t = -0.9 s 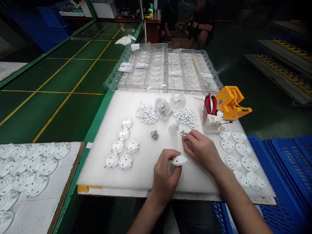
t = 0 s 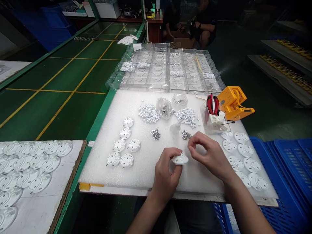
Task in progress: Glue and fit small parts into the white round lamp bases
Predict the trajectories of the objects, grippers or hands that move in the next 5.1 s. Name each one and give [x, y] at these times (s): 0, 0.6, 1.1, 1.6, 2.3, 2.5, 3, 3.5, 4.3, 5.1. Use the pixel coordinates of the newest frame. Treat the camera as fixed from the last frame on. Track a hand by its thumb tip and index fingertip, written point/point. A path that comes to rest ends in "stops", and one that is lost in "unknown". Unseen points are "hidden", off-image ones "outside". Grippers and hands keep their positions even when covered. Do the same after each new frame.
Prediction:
white round lamp base: [180, 159] [182, 162] [182, 164] [183, 158] [170, 153] [165, 153] [179, 154] stops
translucent glue squeeze bottle: [175, 129] [175, 129] [175, 129] [175, 129] [175, 129] [176, 128] [210, 131] [213, 145] [208, 145] [214, 140]
left hand: [178, 160]/[181, 157] [183, 161]/[184, 161] [184, 163]/[183, 163] [186, 163]/[184, 155] [172, 159]/[168, 148] [160, 152]/[165, 147] [176, 150]/[177, 151] stops
right hand: [188, 146]/[190, 150] [187, 162]/[188, 165] [190, 169]/[192, 162] [189, 156]/[187, 157] [183, 136]/[182, 131] [176, 129]/[178, 127] [217, 127]/[206, 135] [202, 138]/[211, 152] [198, 137]/[207, 153] [213, 132]/[210, 146]

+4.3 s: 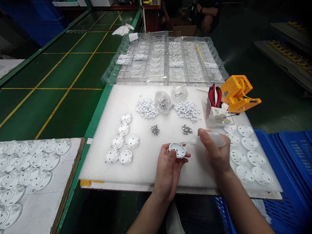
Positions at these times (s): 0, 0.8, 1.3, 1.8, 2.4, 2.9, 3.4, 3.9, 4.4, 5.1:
translucent glue squeeze bottle: [210, 140] [216, 134] [179, 131] [174, 131] [174, 131] [174, 131] [174, 131] [196, 127] [211, 130] [210, 136]
thin metal rod: [233, 116] [233, 116] [233, 116] [235, 113] [202, 139] [211, 135] [224, 112] stops
left hand: [175, 146]/[176, 146] [175, 146]/[176, 147] [172, 147]/[175, 147] [171, 148]/[174, 147] [173, 148]/[177, 148] [171, 148]/[177, 148] [170, 147]/[177, 147] [179, 151]/[180, 146] [181, 150]/[179, 150] [177, 151]/[180, 151]
right hand: [198, 132]/[208, 148] [215, 126]/[211, 140] [175, 133]/[174, 127] [230, 109]/[234, 117] [217, 127]/[214, 135] [240, 125]/[239, 137] [234, 118]/[240, 104] [193, 126]/[191, 124] [218, 120]/[209, 133] [208, 125]/[213, 144]

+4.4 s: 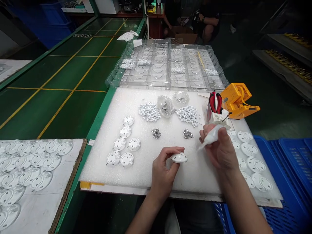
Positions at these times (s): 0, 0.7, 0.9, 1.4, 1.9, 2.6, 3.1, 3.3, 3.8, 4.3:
white round lamp base: [179, 157] [178, 157] [178, 158] [178, 158] [179, 158] [178, 159] [178, 160] [176, 160] [169, 162] [170, 161]
translucent glue squeeze bottle: [213, 135] [212, 141] [213, 141] [213, 142] [213, 143] [216, 139] [189, 128] [175, 122] [171, 122] [171, 122]
left hand: [182, 154]/[181, 154] [178, 155]/[181, 155] [178, 156]/[181, 155] [179, 157]/[182, 156] [179, 157]/[182, 155] [178, 157]/[182, 156] [178, 159]/[180, 158] [176, 159]/[179, 159] [170, 160]/[172, 161] [169, 159]/[171, 160]
right hand: [220, 126]/[210, 138] [210, 131]/[214, 149] [211, 131]/[216, 149] [208, 132]/[217, 150] [207, 133]/[216, 151] [215, 129]/[219, 148] [186, 130]/[185, 130] [173, 124]/[175, 124] [168, 136]/[165, 137] [162, 133]/[160, 136]

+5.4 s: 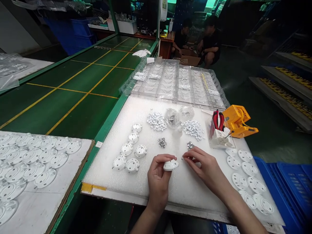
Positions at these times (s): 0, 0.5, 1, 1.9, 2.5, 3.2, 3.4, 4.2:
white round lamp base: [171, 165] [177, 167] [180, 171] [184, 171] [180, 168] stops
thin metal rod: hidden hidden hidden hidden hidden hidden [232, 152] [205, 153]
left hand: [172, 162]/[171, 162] [181, 164]/[184, 163] [186, 169]/[189, 165] [189, 168]/[192, 164] [185, 165]/[186, 159] stops
right hand: [186, 157]/[183, 160] [187, 158]/[188, 161] [189, 160]/[189, 163] [193, 161]/[190, 163] [230, 131]/[234, 132] unknown

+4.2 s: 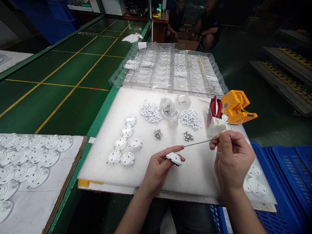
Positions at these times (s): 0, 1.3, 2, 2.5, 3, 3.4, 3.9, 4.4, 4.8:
white round lamp base: [174, 159] [175, 158] [186, 171] [183, 166] [179, 165] [179, 166] [183, 170] stops
thin metal rod: [201, 142] [231, 126] stops
left hand: [180, 155]/[182, 148] [178, 155]/[181, 146] [185, 170]/[197, 160] [184, 165]/[191, 159] [178, 164]/[184, 164] [178, 164]/[185, 165] [181, 165]/[191, 167] stops
right hand: [221, 133]/[217, 141] [183, 149]/[180, 150] [187, 147]/[188, 150] [191, 152]/[193, 155] [188, 168]/[191, 173] [188, 168]/[189, 172] [189, 171]/[188, 171] [187, 171]/[187, 170] [189, 168]/[189, 167]

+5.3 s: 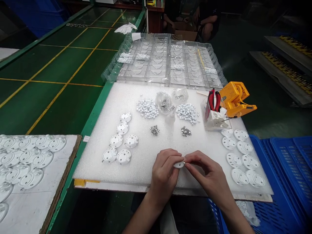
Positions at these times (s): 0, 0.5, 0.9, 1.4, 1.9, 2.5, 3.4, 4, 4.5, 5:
white round lamp base: [179, 164] [180, 166] [180, 166] [179, 165] [180, 167] [173, 159] [163, 161] [164, 162] [169, 161] [170, 159]
left hand: [178, 160]/[186, 161] [177, 161]/[188, 162] [177, 161]/[188, 162] [177, 160]/[186, 161] [179, 162]/[190, 163] [172, 157]/[175, 156] [164, 159]/[162, 160] [166, 160]/[165, 160] [172, 159]/[165, 150] [173, 158]/[171, 150]
right hand: [185, 163]/[185, 166] [185, 162]/[186, 168] [184, 162]/[186, 168] [187, 163]/[187, 167] [186, 164]/[185, 167] [192, 154]/[189, 158] [144, 115]/[141, 117] [146, 121]/[141, 122] [176, 159]/[166, 158] [178, 157]/[176, 159]

